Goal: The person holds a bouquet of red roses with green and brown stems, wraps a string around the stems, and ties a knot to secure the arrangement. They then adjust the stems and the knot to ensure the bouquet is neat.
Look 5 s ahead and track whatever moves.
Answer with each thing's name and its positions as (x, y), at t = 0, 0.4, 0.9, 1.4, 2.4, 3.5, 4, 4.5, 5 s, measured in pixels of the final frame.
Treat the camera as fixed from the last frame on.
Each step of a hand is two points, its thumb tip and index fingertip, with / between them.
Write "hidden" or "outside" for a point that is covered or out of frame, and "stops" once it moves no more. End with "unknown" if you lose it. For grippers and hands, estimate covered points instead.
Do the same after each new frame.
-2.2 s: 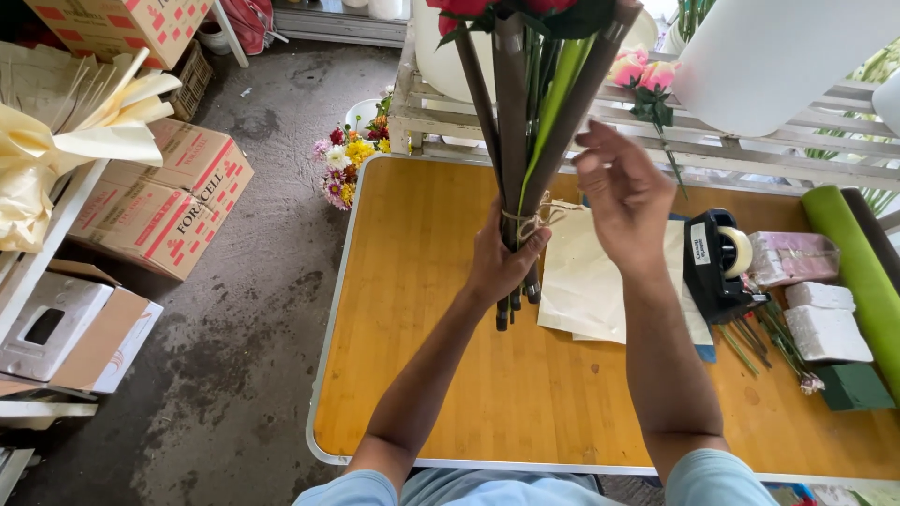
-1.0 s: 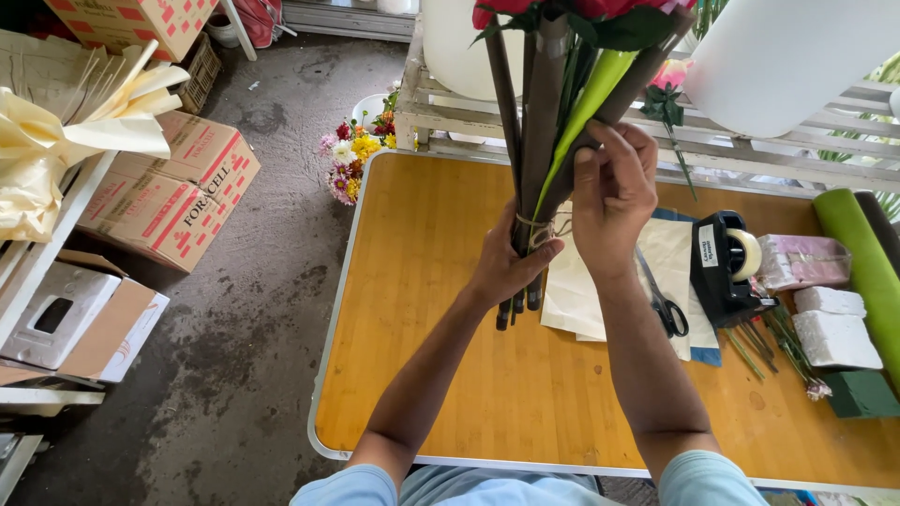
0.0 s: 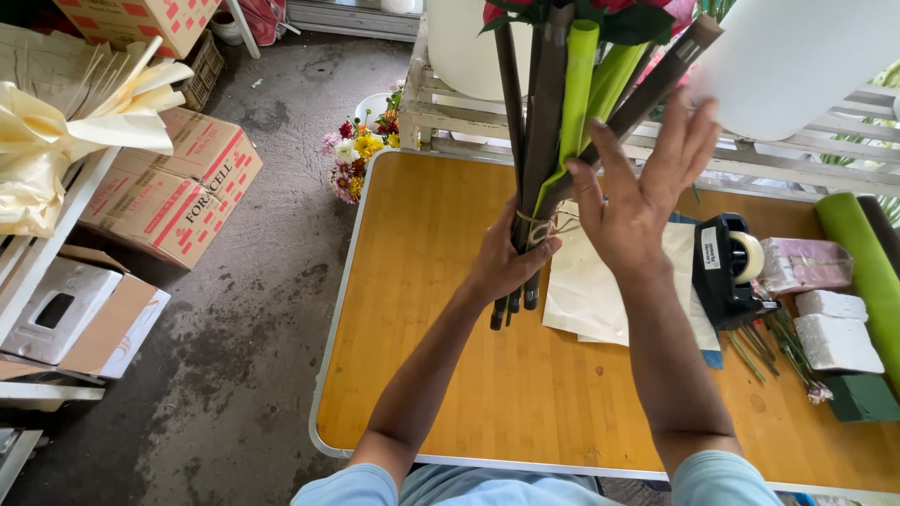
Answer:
red rose bouquet with green and brown stems: (565, 129) (564, 128) (584, 130) (574, 132) (605, 192) (585, 186) (583, 189) (584, 185) (568, 186)
left hand: (557, 239)/(543, 191) (553, 236)/(533, 185) (563, 248)/(551, 196) (585, 261)/(568, 210) (612, 191)/(596, 139) (589, 213)/(601, 188) (588, 214)/(581, 184) (567, 199)/(562, 168) (595, 220)/(559, 148)
right hand: (569, 154)/(584, 121) (567, 147)/(579, 105) (592, 127)/(648, 83) (531, 299)/(553, 248) (529, 335)/(529, 317) (507, 340)/(512, 302) (505, 344)/(516, 321) (513, 347)/(526, 332) (514, 347)/(515, 329)

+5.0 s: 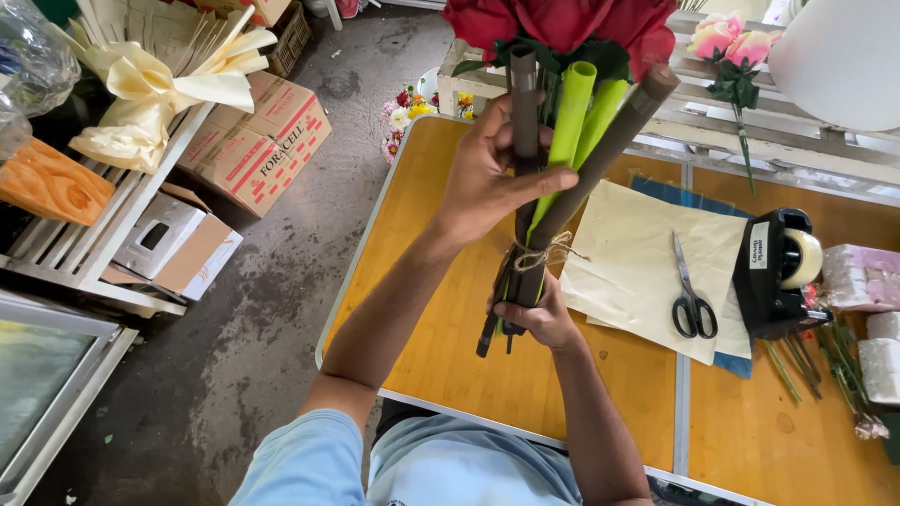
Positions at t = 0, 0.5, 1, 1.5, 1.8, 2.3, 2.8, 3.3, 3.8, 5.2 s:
red rose bouquet with green and brown stems: (557, 146) (551, 150) (528, 141) (588, 102) (605, 84) (540, 69) (520, 54) (531, 62) (536, 71) (527, 75)
left hand: (568, 180)/(543, 103) (566, 175)/(497, 85) (532, 167)/(459, 94) (557, 262)/(548, 203) (572, 230)/(563, 206) (537, 194)/(542, 175) (530, 198)/(530, 187) (527, 197)/(533, 181) (530, 206)/(536, 194) (528, 226)/(526, 225)
right hand: (493, 308)/(499, 292) (488, 306)/(501, 287) (476, 296)/(493, 275) (492, 258)/(520, 228) (502, 238)/(591, 184) (595, 195)/(600, 176) (540, 86)/(576, 9) (548, 80)/(548, 79) (549, 84)/(547, 113) (565, 108)/(574, 83)

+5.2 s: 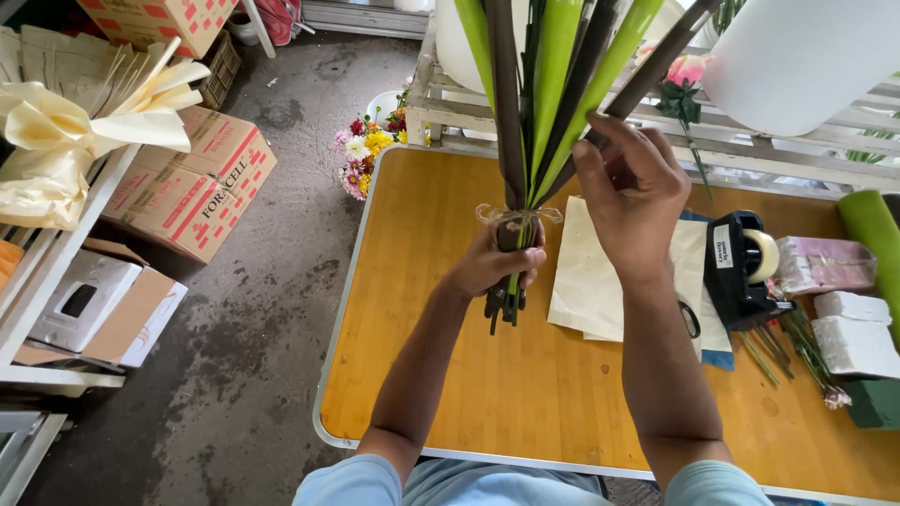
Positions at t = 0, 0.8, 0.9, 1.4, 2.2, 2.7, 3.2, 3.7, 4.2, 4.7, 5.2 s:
red rose bouquet with green and brown stems: (541, 110) (544, 108) (545, 107) (557, 112) (538, 113) (538, 113) (533, 114) (537, 109) (521, 116) (535, 113) (537, 107)
right hand: (587, 141)/(596, 118) (578, 125)/(575, 84) (575, 121)/(576, 83) (556, 141)/(572, 141) (572, 168)/(685, 118) (575, 160)/(605, 134) (562, 167)/(599, 142) (566, 162)/(569, 149) (569, 169)/(571, 159) (552, 166)/(589, 135) (558, 168)/(568, 142)

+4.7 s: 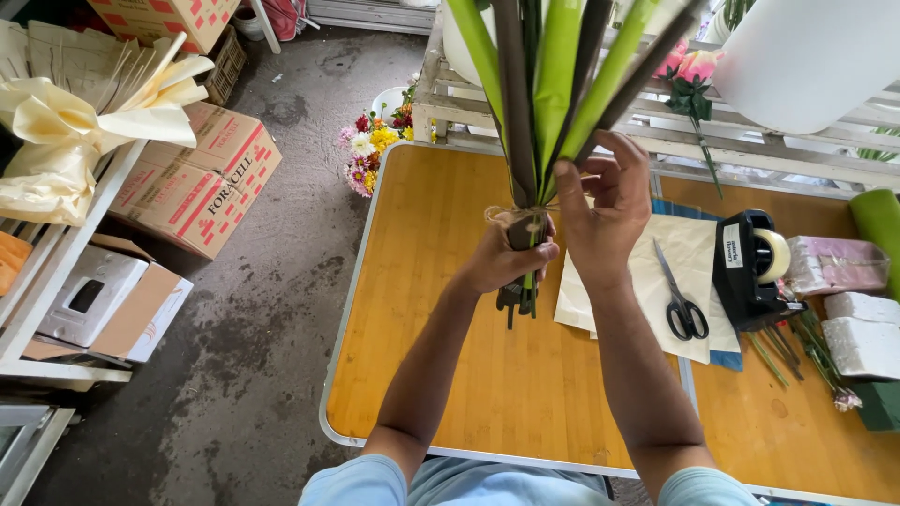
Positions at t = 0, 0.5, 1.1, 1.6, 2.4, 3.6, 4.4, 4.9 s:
left hand: (557, 249)/(556, 248) (554, 251)/(556, 252) (551, 268)/(551, 261) (563, 257)/(557, 267) (558, 261)/(550, 271) (548, 240)/(543, 244) (547, 245)/(535, 259) (543, 242)/(552, 236)
right hand: (567, 165)/(605, 133) (573, 167)/(583, 140) (569, 177)/(578, 148) (581, 169)/(584, 129) (552, 162)/(559, 161) (543, 118)/(554, 143) (527, 135)/(530, 152) (516, 142)/(516, 136)

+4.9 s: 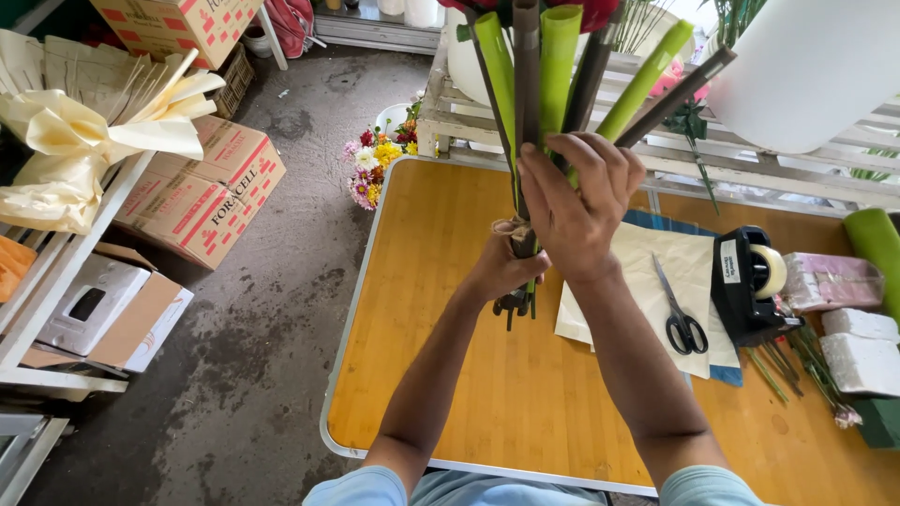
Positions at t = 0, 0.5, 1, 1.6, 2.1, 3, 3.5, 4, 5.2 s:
red rose bouquet with green and brown stems: (546, 126) (544, 125) (550, 124) (548, 126) (532, 123) (520, 128) (556, 131) (561, 129) (554, 161)
left hand: (544, 254)/(553, 249) (552, 253)/(554, 256) (558, 258)/(547, 261) (553, 256)/(538, 264) (555, 269)/(551, 263) (544, 271)/(547, 259) (549, 309)/(560, 294) (556, 244)/(552, 201) (564, 242)/(566, 204)
right hand: (520, 158)/(520, 151) (568, 133)/(572, 120) (618, 118)/(604, 107) (591, 93)/(580, 98) (683, 150)/(675, 139) (551, 167)/(588, 119) (527, 261)/(600, 184) (556, 237)/(612, 179) (575, 224)/(588, 218)

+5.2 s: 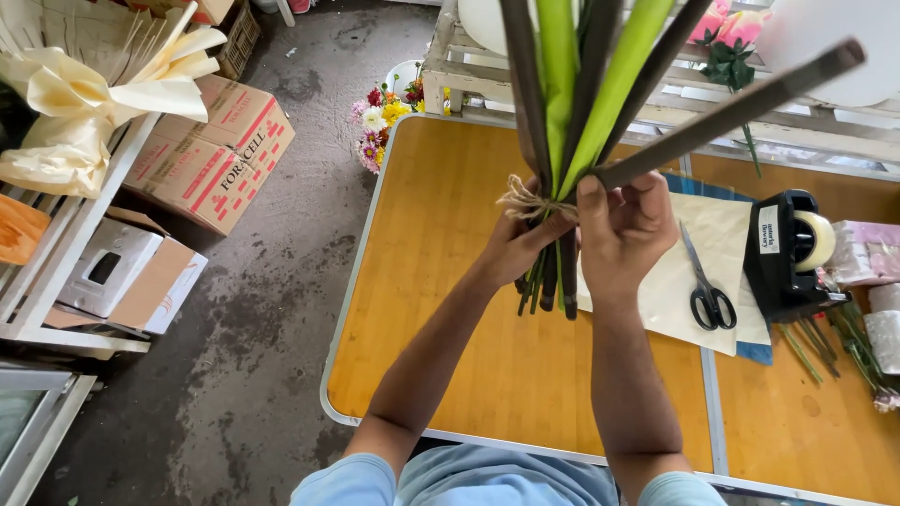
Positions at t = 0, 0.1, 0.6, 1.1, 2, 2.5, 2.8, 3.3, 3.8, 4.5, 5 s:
red rose bouquet with green and brown stems: (570, 110) (565, 105) (553, 100) (561, 110) (601, 111) (611, 111) (616, 115) (619, 116) (613, 111) (614, 124) (627, 129)
left hand: (577, 205)/(582, 162) (568, 204)/(571, 161) (520, 182)/(545, 157) (530, 201)/(549, 178) (596, 246)/(592, 233) (595, 239)/(592, 203) (605, 246)/(602, 205) (595, 237)/(594, 214) (588, 239)/(599, 208) (584, 266)/(598, 246) (580, 270)/(595, 248)
right hand: (591, 185)/(607, 178) (588, 185)/(600, 182) (561, 207)/(580, 192) (605, 192)/(591, 182) (626, 179)/(635, 152) (586, 185)/(630, 147) (598, 183)/(636, 149) (605, 185)/(657, 142) (619, 178)/(640, 131) (614, 174)/(662, 129) (612, 184)/(761, 176)

